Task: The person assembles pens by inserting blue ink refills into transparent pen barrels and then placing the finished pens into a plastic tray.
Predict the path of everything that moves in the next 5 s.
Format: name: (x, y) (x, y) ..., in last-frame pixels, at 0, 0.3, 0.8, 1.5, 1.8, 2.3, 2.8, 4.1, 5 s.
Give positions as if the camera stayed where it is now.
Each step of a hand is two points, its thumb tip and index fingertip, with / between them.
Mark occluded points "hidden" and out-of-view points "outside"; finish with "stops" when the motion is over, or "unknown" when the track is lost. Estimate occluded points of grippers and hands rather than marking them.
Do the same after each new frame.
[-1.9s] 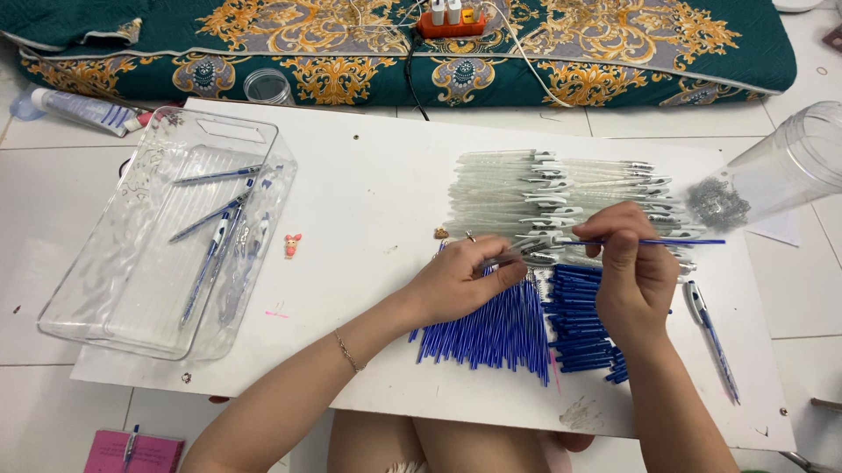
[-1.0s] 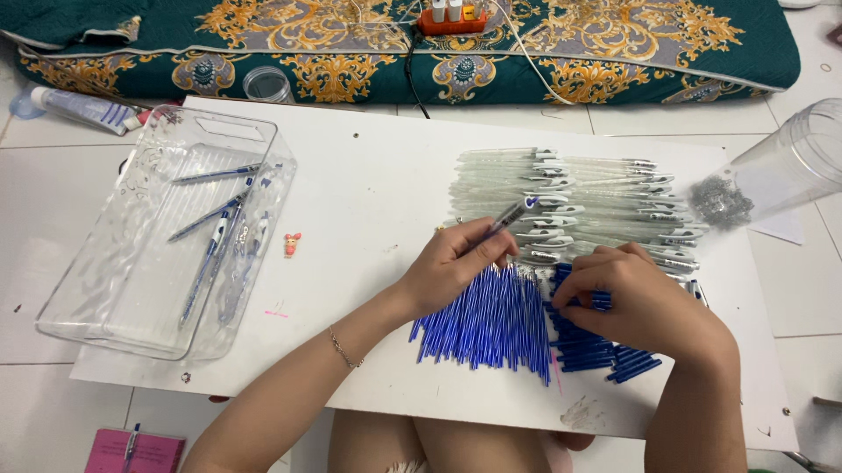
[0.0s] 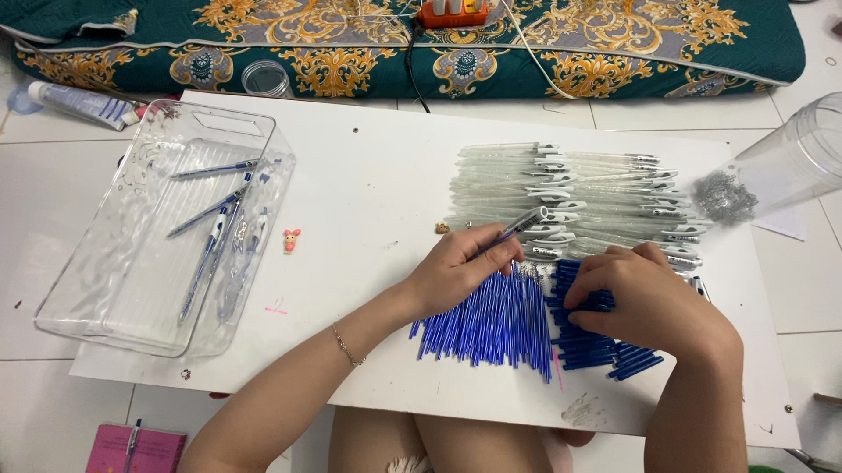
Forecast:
transparent pen barrel with white clip: (508, 231) (509, 232) (508, 234) (506, 237) (505, 233) (506, 235) (486, 211) (486, 215) (488, 223)
dark blue pen plunger: hidden hidden (579, 242) (566, 240) (565, 241) (561, 229) (557, 218) (553, 225) (553, 238)
left hand: (513, 247)/(522, 262) (512, 249)/(522, 263) (512, 244)/(520, 234) (492, 230)/(500, 232) (483, 224)/(497, 228) (487, 227)/(499, 231) (477, 207)/(482, 214) (456, 204)/(479, 210) (480, 207)/(487, 218)
right hand: (578, 320)/(571, 318) (574, 326)/(562, 321) (576, 249)/(573, 242) (579, 242)/(558, 231) (573, 243)/(560, 242) (556, 243)/(546, 233) (553, 229)/(567, 197) (575, 218)/(566, 227) (538, 232)/(536, 229)

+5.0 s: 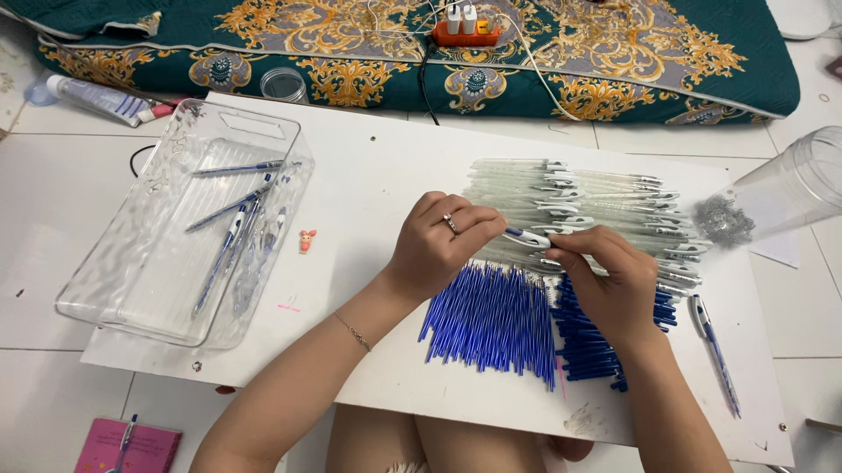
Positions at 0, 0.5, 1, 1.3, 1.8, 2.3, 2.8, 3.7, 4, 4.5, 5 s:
transparent pen barrel with white clip: (504, 231) (502, 236) (257, 111) (256, 153) (255, 213) stops
left hand: (498, 215)/(504, 226) (499, 223)/(500, 225) (269, 172)/(256, 121) (263, 197)/(235, 171) (479, 239)/(483, 235) (486, 243)/(484, 236) (443, 242)/(427, 250) (436, 266)/(421, 284) (438, 270)/(424, 286) (450, 252)/(435, 275) (445, 277)/(426, 294)
right hand: (551, 243)/(549, 240) (556, 251)/(563, 248) (543, 239)/(543, 226) (546, 248)/(536, 224) (551, 242)/(549, 223) (554, 239)/(551, 232) (549, 259)/(549, 258) (535, 278)/(545, 283) (542, 257)/(536, 252) (532, 262)/(528, 253) (528, 266)/(525, 257)

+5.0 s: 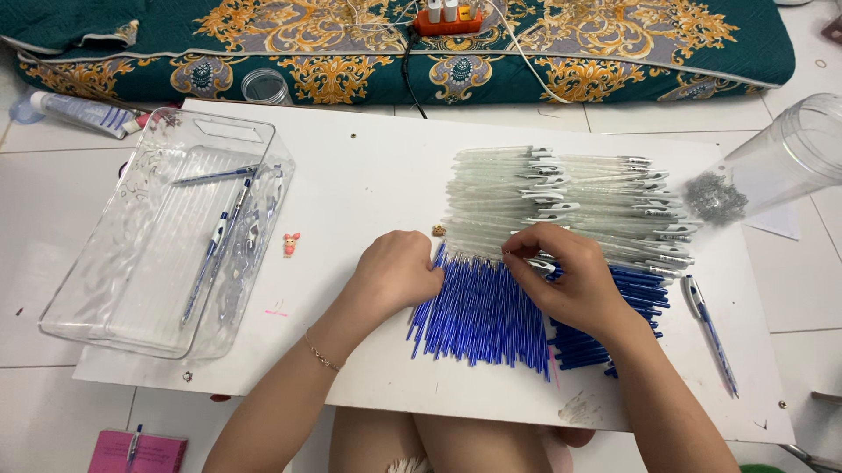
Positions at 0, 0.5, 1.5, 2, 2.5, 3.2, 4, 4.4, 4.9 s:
blue ink refill: (425, 292) (480, 258) (475, 244) (475, 247) (460, 216) (500, 253) hidden hidden hidden
transparent pen barrel with white clip: hidden hidden hidden hidden hidden (592, 203) (475, 226) (477, 237) (468, 242)
left hand: (432, 271)/(414, 290) (477, 263)/(477, 273) (478, 244)/(477, 254) (479, 248)/(478, 256) (461, 220)/(466, 228) (498, 256)/(498, 265) (471, 230)/(482, 213) (477, 231)/(487, 218) (489, 251)/(499, 235)
right hand: (511, 256)/(507, 247) (520, 237)/(520, 228) (519, 267)/(518, 265) (519, 264)/(525, 265) (552, 226)/(543, 204) (569, 217)/(564, 202) (573, 324)/(562, 313) (576, 319)/(565, 316) (570, 251)/(568, 244)

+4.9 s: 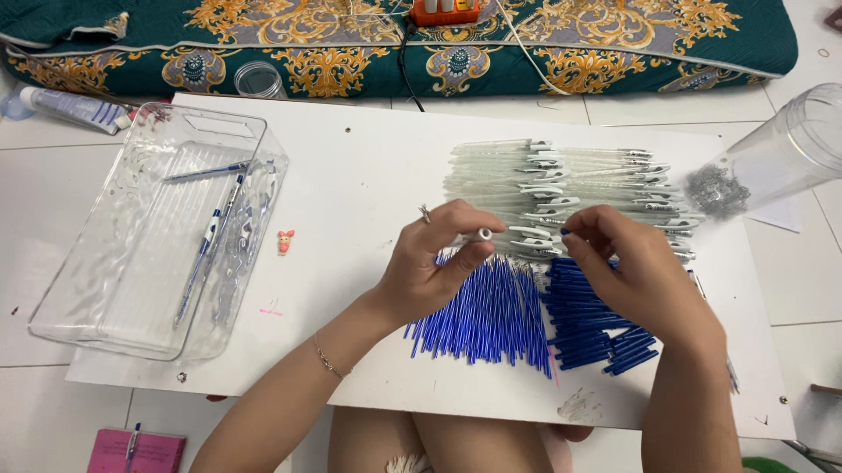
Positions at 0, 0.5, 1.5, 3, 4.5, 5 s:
transparent pen barrel with white clip: (467, 238) (475, 231) (469, 239) (452, 237) (442, 235) (450, 249)
dark blue pen plunger: (571, 235) (571, 226) hidden (553, 248) (539, 247) hidden
left hand: (489, 247)/(500, 231) (497, 237)/(515, 216) (505, 244)/(514, 237) (491, 246)/(487, 253) (484, 244)/(480, 253) (495, 258)/(480, 277)
right hand: (572, 245)/(570, 238) (565, 229)/(555, 214) (539, 254)/(540, 248) (553, 246)/(551, 244) (557, 243)/(548, 246) (520, 262)/(528, 262)

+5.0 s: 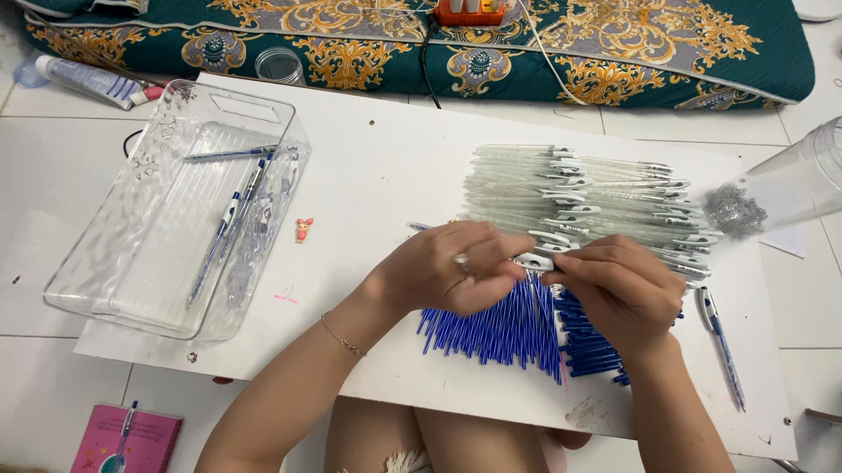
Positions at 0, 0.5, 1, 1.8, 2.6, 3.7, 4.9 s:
transparent pen barrel with white clip: (480, 246) (480, 257) (483, 257) (477, 253) (480, 254) (196, 202) (196, 202)
left hand: (525, 258)/(509, 276) (470, 325)/(516, 282) (468, 322)/(515, 282) (464, 320)/(504, 272) (469, 318)/(513, 273) (372, 157)/(359, 147) (453, 252)/(441, 270)
right hand: (546, 265)/(555, 265) (545, 283)/(567, 277) (559, 275)/(566, 283) (565, 263)/(566, 263) (575, 269)/(560, 278) (538, 270)/(542, 275) (530, 277)/(536, 277)

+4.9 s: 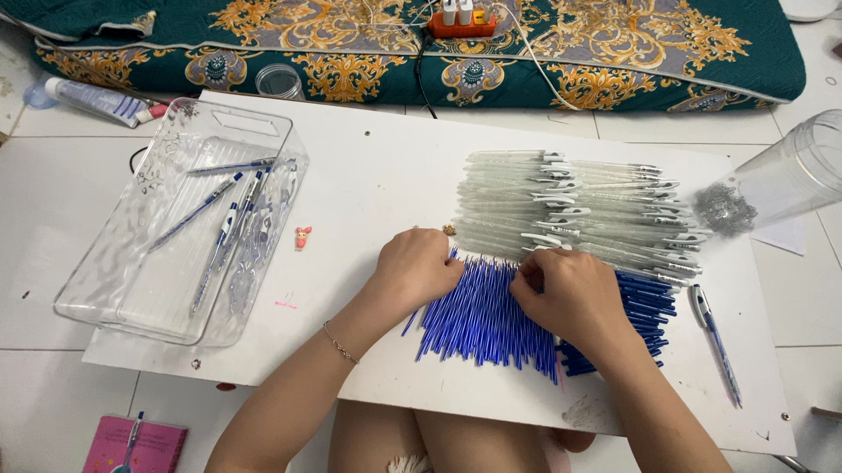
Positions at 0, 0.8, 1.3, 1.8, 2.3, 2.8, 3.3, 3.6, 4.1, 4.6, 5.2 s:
blue ink refill: (429, 293) (463, 223) (518, 253) (506, 238) (481, 230) (483, 229) (486, 225) (495, 241) (509, 246) (453, 220) (359, 176)
transparent pen barrel with white clip: hidden hidden hidden hidden hidden hidden (651, 181) (646, 175) (583, 227) (571, 240) (459, 220)
left hand: (446, 255)/(435, 273) (466, 229)/(465, 229) (513, 251)/(534, 255) (513, 241)/(527, 227) (493, 226)/(500, 233) (493, 227)/(501, 233) (495, 228)/(498, 232) (505, 242)/(513, 247) (512, 250)/(519, 250) (528, 279)/(554, 267) (407, 200)/(435, 192)
right hand: (522, 278)/(529, 278) (544, 242)/(552, 227) (551, 237)/(551, 222) (533, 250)/(529, 229) (541, 256)/(548, 249) (551, 250)/(548, 247) (660, 204)/(670, 205) (606, 224)/(598, 199) (534, 241)/(529, 222) (532, 274)/(522, 269) (574, 299)/(561, 292)

